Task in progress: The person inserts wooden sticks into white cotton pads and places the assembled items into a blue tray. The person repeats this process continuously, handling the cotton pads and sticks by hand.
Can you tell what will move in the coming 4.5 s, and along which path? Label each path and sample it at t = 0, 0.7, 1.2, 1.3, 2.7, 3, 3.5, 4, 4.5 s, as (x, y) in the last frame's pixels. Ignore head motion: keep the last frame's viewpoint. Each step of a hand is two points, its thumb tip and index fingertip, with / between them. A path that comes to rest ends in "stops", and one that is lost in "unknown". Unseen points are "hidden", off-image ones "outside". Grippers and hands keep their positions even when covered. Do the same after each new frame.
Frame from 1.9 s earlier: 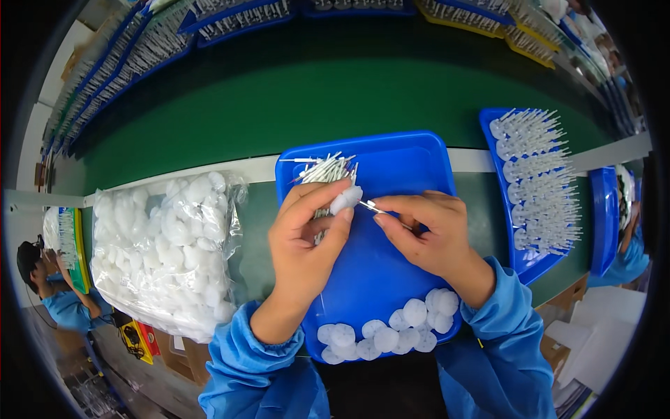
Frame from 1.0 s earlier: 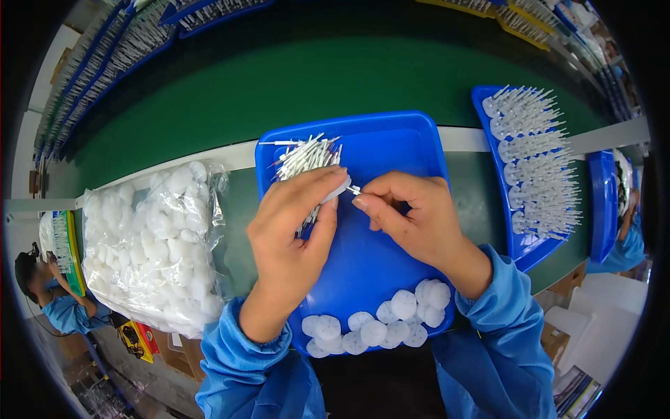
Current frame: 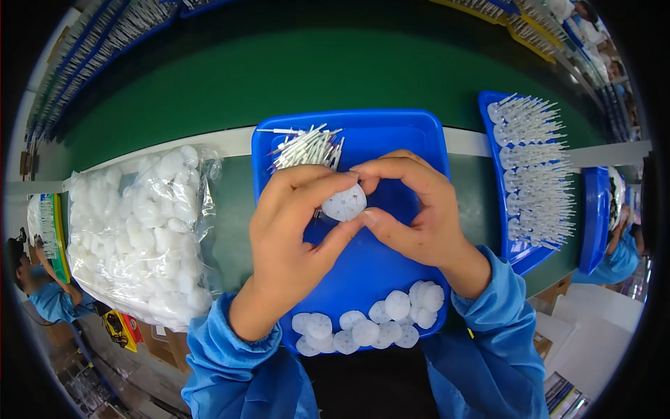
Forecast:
white round pad: (344, 202) (357, 206) (359, 208) (363, 210) (296, 189) (303, 186) (343, 204) (345, 204) (348, 210)
thin white stick: hidden hidden hidden hidden (318, 227) (323, 227) (371, 243) (365, 227) hidden
thin white stick: hidden hidden hidden hidden hidden (422, 187) (373, 207) (368, 207) (366, 200)
left hand: (354, 216)/(348, 175) (360, 221)/(364, 183) (357, 219)/(366, 184) (358, 220)/(366, 185) (281, 180)/(301, 157) (313, 191)/(305, 147) (344, 216)/(347, 184) (335, 211)/(344, 181) (344, 226)/(350, 193)
right hand: (362, 209)/(360, 174) (373, 208)/(367, 181) (369, 218)/(368, 185) (370, 215)/(370, 185) (379, 185)/(368, 167) (410, 202)/(401, 177) (376, 213)/(375, 195) (369, 221)/(370, 203) (371, 211)/(380, 204)

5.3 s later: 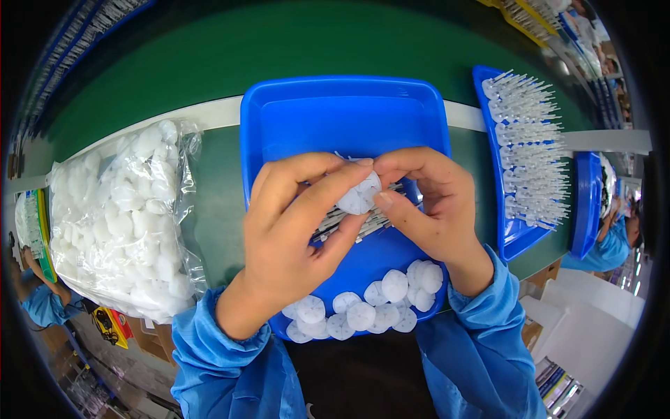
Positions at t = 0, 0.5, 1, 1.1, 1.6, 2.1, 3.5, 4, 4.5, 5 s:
white round pad: (359, 193) (364, 198) (355, 199) (345, 199) (326, 178) (334, 175) (367, 212) (373, 220) (313, 183) (330, 172)
thin white stick: hidden hidden hidden (353, 250) (344, 237) (344, 218) hidden hidden (290, 245) (336, 234)
thin white stick: hidden hidden hidden (368, 244) (358, 226) (358, 202) hidden hidden (306, 245) (343, 227)
thin white stick: hidden hidden hidden (409, 226) (373, 194) (370, 186) hidden hidden (317, 239) (359, 220)
thin white stick: hidden hidden hidden hidden hidden hidden hidden hidden (341, 141) (374, 184)
left hand: (345, 213)/(358, 170) (348, 212)/(367, 176) (361, 226)/(369, 188) (348, 212)/(356, 178) (327, 190)/(327, 146) (327, 190)/(341, 155) (356, 224)/(372, 186) (358, 230)/(382, 192) (304, 177)/(316, 147) (322, 183)/(330, 144)
right hand: (369, 201)/(371, 163) (373, 214)/(374, 172) (424, 212)/(427, 205) (424, 226)/(423, 217) (378, 201)/(367, 185) (372, 201)/(370, 187) (371, 217)/(374, 179) (379, 218)/(378, 186) (378, 156)/(368, 148) (379, 191)/(371, 175)

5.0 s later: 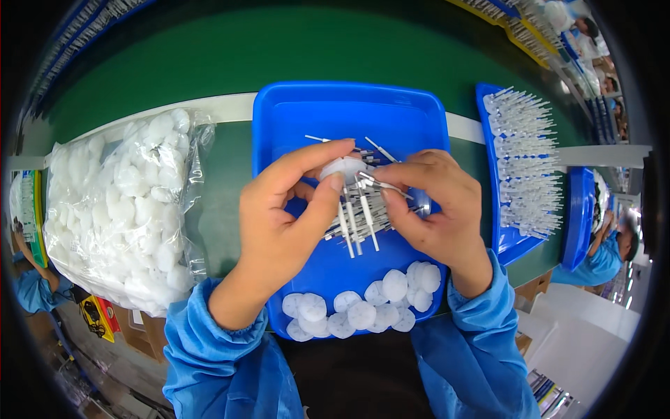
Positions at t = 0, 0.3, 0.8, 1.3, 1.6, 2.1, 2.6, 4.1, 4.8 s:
white round pad: (343, 171) (338, 165) (345, 165) (358, 181) (353, 186) (367, 197) (376, 204) (343, 177) (353, 172)
thin white stick: (345, 230) (337, 225) (357, 216) hidden hidden hidden hidden hidden hidden
thin white stick: (353, 224) (350, 218) (364, 211) hidden hidden hidden hidden hidden hidden
thin white stick: (368, 218) (366, 211) (375, 194) hidden hidden hidden hidden hidden hidden
thin white stick: (383, 185) (381, 189) (382, 183) (373, 181) (366, 178) hidden hidden (384, 202) hidden
thin white stick: hidden hidden hidden hidden hidden hidden hidden (439, 171) (377, 184)
left hand: (335, 181)/(346, 144) (330, 175)/(340, 141) (340, 186)/(348, 147) (343, 196)/(364, 164) (347, 208)/(355, 168) (365, 219)/(371, 174) (361, 221)/(379, 183) (330, 202)/(361, 146) (339, 190)/(353, 157)
right hand: (387, 193)/(382, 177) (385, 200)/(381, 181) (383, 198)/(380, 177) (373, 190)/(384, 183) (369, 191)/(376, 180) (381, 206)/(385, 169) (378, 216)/(385, 176) (419, 174)/(434, 162) (377, 202)/(380, 182)

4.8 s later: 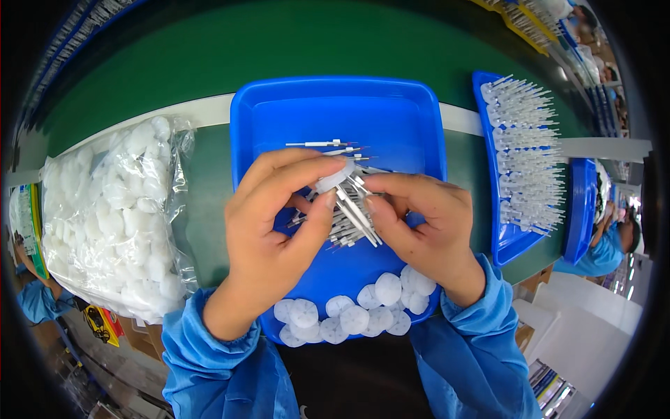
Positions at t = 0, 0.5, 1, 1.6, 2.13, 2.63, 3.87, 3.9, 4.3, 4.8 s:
white round pad: (335, 175) (338, 184) (334, 186) (352, 198) (356, 204) (357, 200) (366, 254) (365, 256) (365, 252) (367, 260)
left hand: (321, 194)/(333, 160) (331, 203)/(340, 173) (343, 213)/(332, 164) (349, 224)/(356, 174) (350, 219)/(362, 181) (352, 217)/(361, 180) (325, 271)/(353, 231) (328, 271)/(355, 236) (340, 275)/(354, 262) (344, 268)/(351, 261)
right hand: (364, 204)/(366, 184) (365, 197)/(374, 185) (374, 190)/(380, 168) (371, 209)/(366, 175) (373, 212)/(368, 177) (373, 211)/(370, 176) (394, 266)/(389, 259) (393, 267)/(388, 259) (390, 261)/(389, 250) (387, 265)/(389, 256)

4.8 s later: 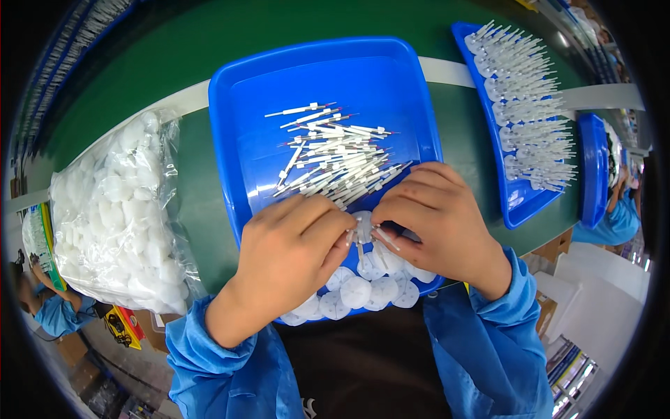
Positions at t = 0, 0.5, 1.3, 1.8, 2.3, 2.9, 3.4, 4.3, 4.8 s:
white round pad: (362, 226) (363, 226) (361, 227) (354, 226) (349, 235) (427, 213) (520, 182) hidden hidden
white round pad: hidden hidden hidden hidden hidden hidden hidden (316, 152) (303, 145)
left hand: (340, 238)/(345, 228) (345, 234)/(344, 229) (337, 234)/(343, 225) (334, 244)/(333, 235) (329, 239)/(331, 230) (304, 231)/(308, 214) (345, 234)/(359, 221) (313, 169)/(321, 127) (299, 163)/(297, 116)
right hand: (385, 230)/(385, 220) (387, 226)/(386, 216) (383, 230)/(383, 220) (381, 234)/(378, 221) (371, 239)/(369, 225) (447, 228)/(453, 216) (523, 193)/(529, 193) (395, 169)/(388, 158) (344, 164)/(338, 152)

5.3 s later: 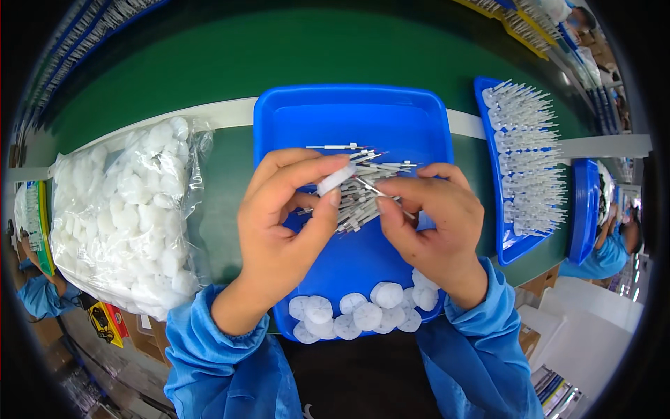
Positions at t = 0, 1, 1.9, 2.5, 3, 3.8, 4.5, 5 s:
white round pad: (336, 179) (356, 203) (320, 196) (322, 182) (325, 182) (346, 192) (347, 189) (358, 202)
thin white stick: (377, 192) (376, 223) (350, 218) (349, 226) (355, 212) (367, 217) hidden hidden
thin white stick: hidden hidden hidden (416, 179) (364, 196) (364, 188) (368, 180) hidden
left hand: (332, 194)/(339, 158) (338, 211)/(341, 204) (314, 205)/(304, 197) (324, 194)/(319, 154) (321, 194)/(326, 160) (329, 198)/(348, 170) (352, 216)/(345, 169) (351, 220)/(359, 183)
right hand: (378, 202)/(380, 190) (380, 216)/(383, 182) (395, 197)/(392, 181) (391, 185)/(400, 169) (373, 209)/(367, 189) (362, 200)/(370, 187) (367, 193)/(374, 179) (368, 211)/(366, 177)

